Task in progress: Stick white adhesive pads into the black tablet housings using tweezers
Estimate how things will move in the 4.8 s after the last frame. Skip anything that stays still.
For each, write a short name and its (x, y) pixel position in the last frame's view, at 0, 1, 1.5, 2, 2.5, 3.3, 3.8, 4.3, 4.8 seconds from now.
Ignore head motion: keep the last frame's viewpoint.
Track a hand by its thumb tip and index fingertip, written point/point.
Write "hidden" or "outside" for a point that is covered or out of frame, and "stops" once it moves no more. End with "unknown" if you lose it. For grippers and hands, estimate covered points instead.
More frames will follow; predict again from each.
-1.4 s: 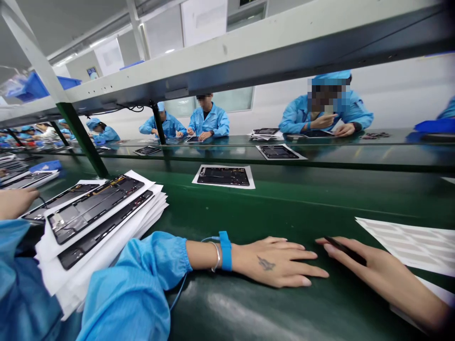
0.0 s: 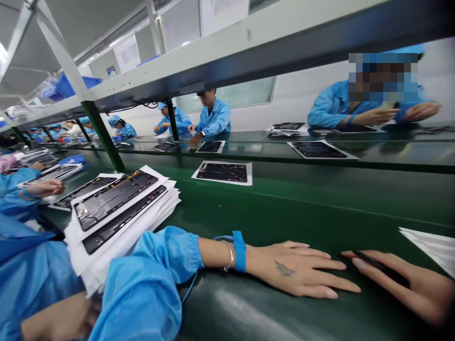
black tweezers: hidden (373, 258) (385, 254) (376, 250) (378, 254) (387, 260) (396, 266) hidden outside
black tablet housing on white paper: hidden outside outside outside outside outside (318, 220) (323, 331) (309, 336)
left hand: (337, 298)/(356, 285) (330, 287)/(353, 283) (332, 287)/(355, 282) (326, 285)/(351, 279) (330, 287)/(354, 284) (329, 281)/(354, 281) (316, 248)/(319, 250) outside outside

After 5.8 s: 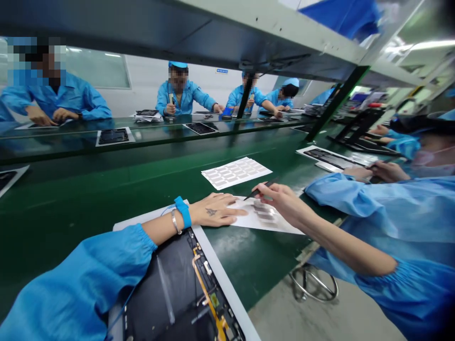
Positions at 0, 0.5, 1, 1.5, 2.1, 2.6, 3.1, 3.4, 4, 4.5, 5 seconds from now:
black tweezers: (259, 190) (219, 195) (177, 197) (176, 198) (176, 198) (177, 198) (174, 207) (172, 211) (185, 208) (188, 232) (188, 230)
white adhesive pad: (244, 202) (200, 212) (178, 217) (178, 219) (178, 219) stops
left hand: (237, 221)/(249, 214) (155, 219)/(157, 218) (151, 226)/(158, 228) (150, 225)/(157, 228) (150, 225)/(158, 227) (149, 225)/(159, 226) (149, 224)/(161, 226) (149, 225)/(160, 226) (150, 226)/(161, 227) stops
right hand: (256, 182)/(255, 191) (211, 193)/(212, 199) (168, 196)/(177, 205) (166, 196)/(177, 206) (167, 197)/(177, 207) (165, 199)/(176, 208) (165, 207)/(170, 214) (163, 215)/(165, 218) (175, 214)/(174, 217) (182, 230)/(169, 233) (182, 229)/(173, 230)

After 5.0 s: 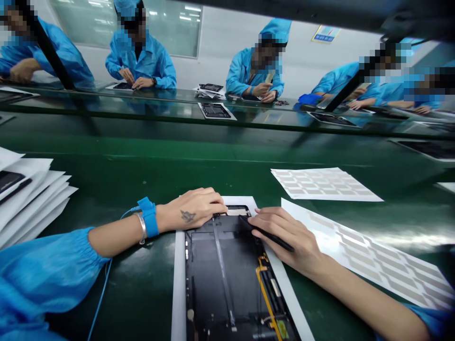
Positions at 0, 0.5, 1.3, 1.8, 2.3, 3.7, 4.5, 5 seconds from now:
black tweezers: (269, 235) (277, 192) (232, 214) (252, 226) (242, 220) (310, 184) hidden hidden
black tablet housing on white paper: (230, 273) (230, 273) (230, 273) (230, 273) (230, 273) (203, 142) (81, 123) (81, 123)
left hand: (213, 210)/(226, 214) (226, 215)/(241, 212) (208, 217)/(217, 219) unknown
right hand: (257, 228)/(249, 226) (261, 196)/(253, 199) (242, 211)/(238, 217) (250, 223)/(233, 219) (241, 216)/(224, 218) (300, 174)/(282, 176) unknown

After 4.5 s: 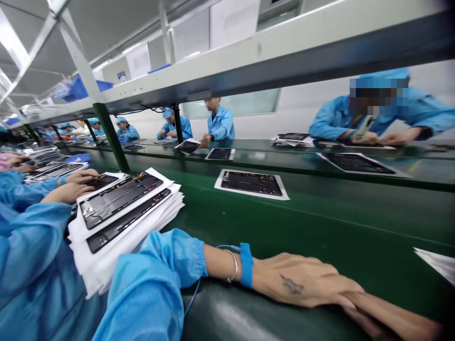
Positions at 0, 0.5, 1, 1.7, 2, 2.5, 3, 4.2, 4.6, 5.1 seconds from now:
black tweezers: hidden hidden outside outside outside outside (393, 324) hidden (396, 257) hidden
black tablet housing on white paper: outside outside outside outside outside outside outside outside (351, 225) outside
left hand: (356, 308)/(361, 293) (358, 323)/(327, 298) (361, 322)/(318, 302) (361, 323)/(322, 304) (367, 328)/(322, 304) (370, 331)/(320, 303) (351, 312)/(314, 293) (342, 309)/(312, 300) (313, 238)/(335, 231) outside

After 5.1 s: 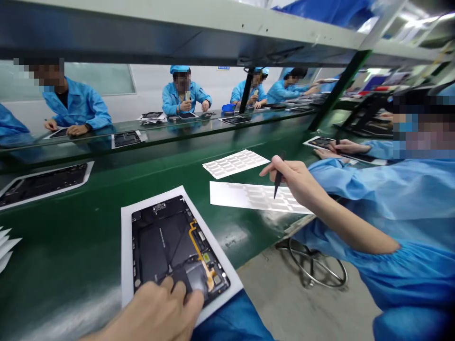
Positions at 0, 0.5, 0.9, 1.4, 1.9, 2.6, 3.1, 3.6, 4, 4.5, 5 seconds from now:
black tweezers: (279, 176) (253, 173) (247, 174) (248, 173) (249, 173) (250, 160) (175, 186) stops
white adhesive pad: hidden hidden hidden hidden hidden (236, 175) (176, 205) stops
left hand: (181, 313)/(188, 307) (230, 192)/(236, 190) (230, 194)/(238, 192) (229, 194)/(239, 194) (229, 194)/(240, 194) (200, 185)/(208, 179) (161, 211)/(166, 211) (161, 211)/(166, 212) (161, 211)/(166, 212) (161, 211)/(166, 212) (160, 211)/(169, 209)
right hand: (271, 157)/(262, 177) (245, 171)/(244, 177) (241, 171)/(243, 178) (240, 171)/(243, 178) (241, 170)/(244, 178) (242, 157)/(243, 167) (164, 183)/(175, 192) (166, 185)/(178, 194) stops

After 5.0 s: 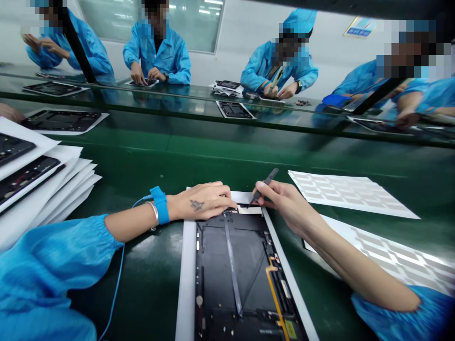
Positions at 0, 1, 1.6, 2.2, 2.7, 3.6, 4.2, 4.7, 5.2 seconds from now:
black tweezers: (264, 186) (263, 206) (292, 196) (289, 197) (294, 195) (288, 198) (289, 199) (293, 196) (241, 209)
left hand: (227, 207)/(236, 209) (226, 207)/(233, 208) (222, 207)/(238, 210) (222, 207)/(240, 211) (221, 208)/(238, 210) (226, 212)/(236, 211) (226, 211)/(239, 211) (226, 213)/(237, 211) (223, 211)/(225, 213)
right hand: (253, 182)/(257, 197) (252, 205)/(245, 208) (279, 192)/(271, 200) (278, 193)/(272, 201) (281, 190)/(274, 197) (276, 197)/(271, 202) (276, 197)/(269, 202) (283, 194)/(275, 198) (243, 208)/(240, 214)

